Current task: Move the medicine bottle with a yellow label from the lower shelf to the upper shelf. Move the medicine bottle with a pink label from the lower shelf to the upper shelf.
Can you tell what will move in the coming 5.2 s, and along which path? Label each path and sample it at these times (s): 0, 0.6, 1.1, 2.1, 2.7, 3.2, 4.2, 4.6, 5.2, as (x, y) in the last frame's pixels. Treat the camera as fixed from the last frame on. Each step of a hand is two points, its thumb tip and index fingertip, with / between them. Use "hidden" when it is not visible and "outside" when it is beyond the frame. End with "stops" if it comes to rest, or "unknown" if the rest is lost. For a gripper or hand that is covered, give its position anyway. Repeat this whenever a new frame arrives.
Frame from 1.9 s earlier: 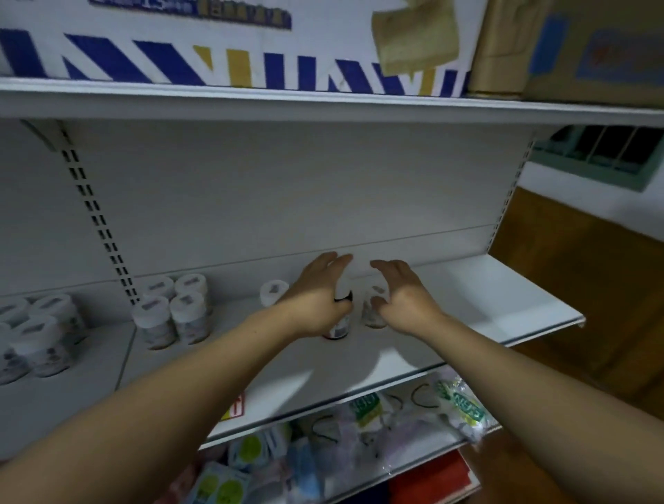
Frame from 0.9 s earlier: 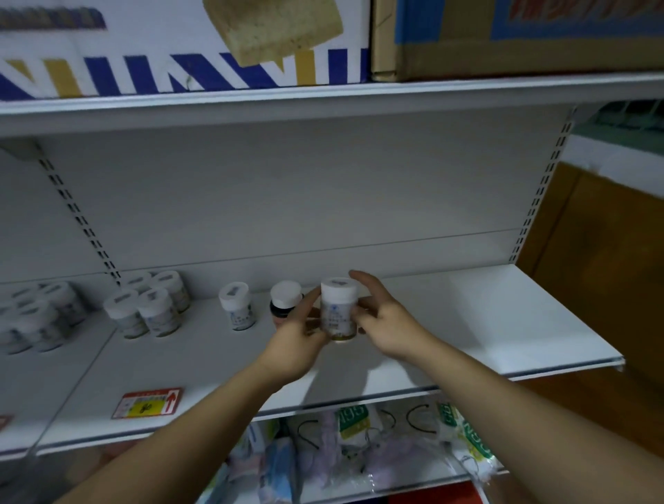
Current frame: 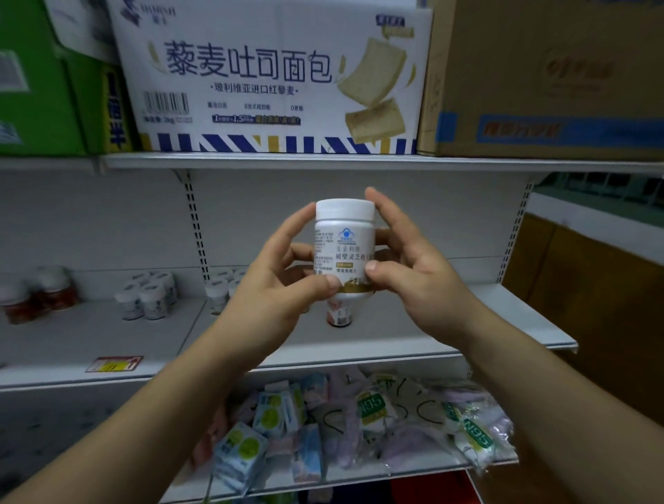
white medicine bottle with yellow label: (344, 248) (394, 213) (293, 231) (206, 317) (207, 309) stops
dark medicine bottle with pink label: (339, 312) (339, 312) (339, 312) (339, 312) (339, 312) (339, 312) (330, 289) (266, 265) (212, 217)
left hand: (340, 283)/(328, 203) (392, 256)/(382, 154) (275, 262)/(275, 183) (190, 327)/(198, 303) (191, 304)/(192, 276) (269, 292)/(273, 259) (320, 305)/(322, 265) (256, 290)/(235, 224) (180, 282)/(147, 151)
right hand: (359, 259)/(366, 189) (420, 235)/(438, 126) (299, 255)/(308, 169) (207, 317)/(203, 303) (217, 303)/(220, 281) (302, 289)/(308, 261) (341, 273)/(341, 250) (266, 268)/(282, 211) (216, 245)/(231, 121)

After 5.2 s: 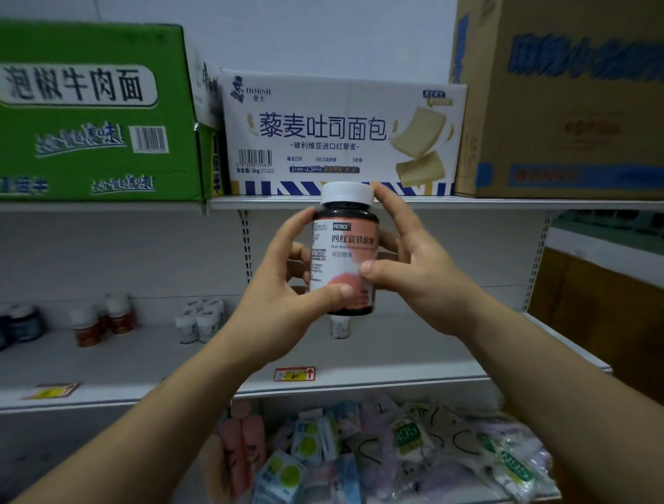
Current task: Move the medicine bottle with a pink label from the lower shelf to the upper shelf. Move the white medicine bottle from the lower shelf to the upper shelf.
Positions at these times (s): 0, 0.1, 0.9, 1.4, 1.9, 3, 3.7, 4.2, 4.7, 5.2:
dark medicine bottle with pink label: (344, 248) (348, 246) (141, 271) outside outside outside outside stops
left hand: (353, 292)/(326, 205) (356, 291)/(327, 203) (126, 307)/(124, 228) outside outside outside outside outside outside/(37, 314) (185, 354)/(219, 315)
right hand: (359, 268)/(367, 182) (363, 265)/(370, 178) (148, 291)/(146, 195) outside outside outside outside outside outside/(61, 352) (198, 373)/(240, 335)

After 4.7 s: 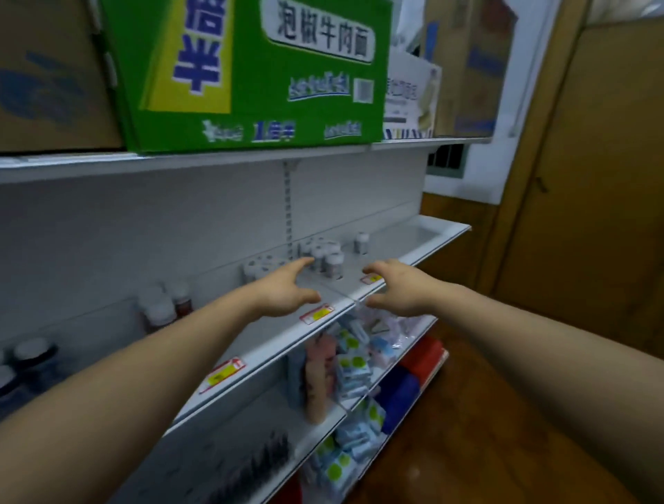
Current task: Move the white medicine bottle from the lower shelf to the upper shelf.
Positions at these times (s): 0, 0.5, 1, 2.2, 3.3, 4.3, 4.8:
white medicine bottle: (361, 243) (361, 243) (363, 242) (388, 215) (465, 185) (320, 289) (289, 291)
left hand: (322, 292)/(314, 253) (388, 257)/(379, 231) (379, 238)/(364, 222) (417, 211)/(410, 186) (513, 185)/(489, 158) (335, 289)/(320, 270) (303, 291)/(287, 279)
right hand: (361, 300)/(363, 267) (409, 261)/(410, 234) (396, 237)/(394, 219) (416, 198)/(413, 184) (494, 169)/(501, 152) (334, 283)/(323, 270) (298, 286)/(286, 278)

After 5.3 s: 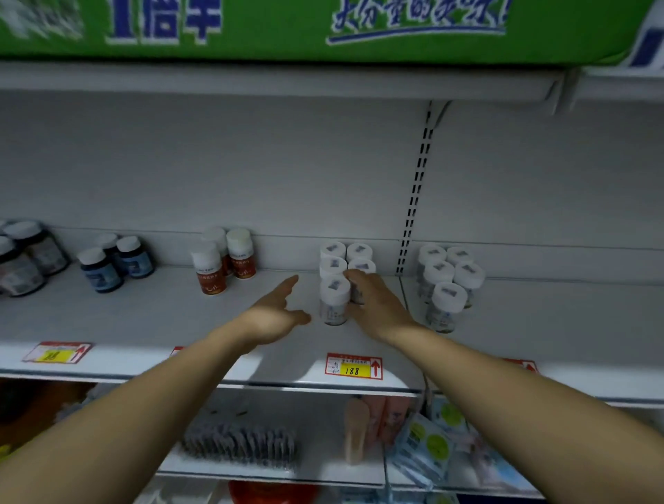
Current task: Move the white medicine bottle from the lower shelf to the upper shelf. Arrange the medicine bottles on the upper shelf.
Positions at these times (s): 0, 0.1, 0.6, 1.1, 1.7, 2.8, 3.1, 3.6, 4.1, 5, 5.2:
left hand: (312, 314)/(298, 273) (305, 314)/(293, 270) (346, 338)/(341, 282) (467, 319)/(444, 262) (472, 319)/(425, 259) (350, 308)/(327, 247) (347, 308)/(329, 252) (328, 283)/(311, 229) (206, 262)/(190, 210) (178, 253)/(168, 206) (120, 238)/(111, 192)
right hand: (343, 300)/(342, 274) (346, 300)/(345, 273) (392, 339)/(400, 295) (491, 304)/(499, 267) (459, 295)/(459, 258) (357, 285)/(367, 242) (352, 291)/(358, 252) (351, 263)/(345, 224) (240, 261)/(258, 225) (213, 233)/(222, 199) (156, 226)/(165, 194)

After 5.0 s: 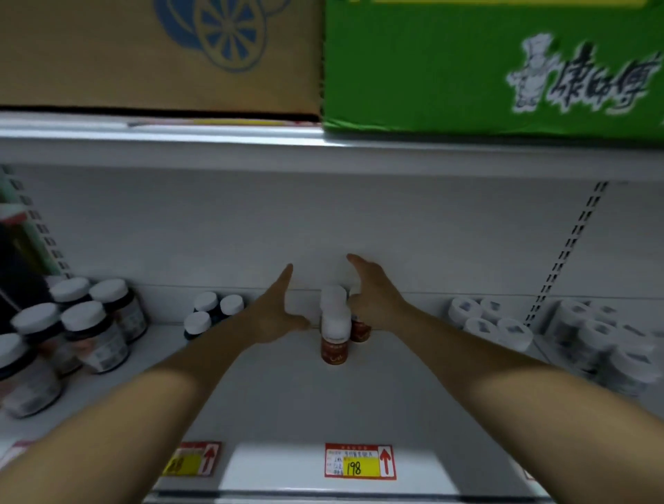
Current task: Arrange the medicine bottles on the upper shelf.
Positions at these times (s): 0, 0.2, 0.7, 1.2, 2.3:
left hand: (313, 320)/(289, 262) (248, 304)/(229, 247) (191, 344)/(186, 298) (199, 341)/(197, 293) outside/(16, 320)
right hand: (350, 294)/(351, 253) (290, 288)/(293, 249) (214, 335)/(231, 296) (224, 331)/(238, 295) (30, 342)/(49, 303)

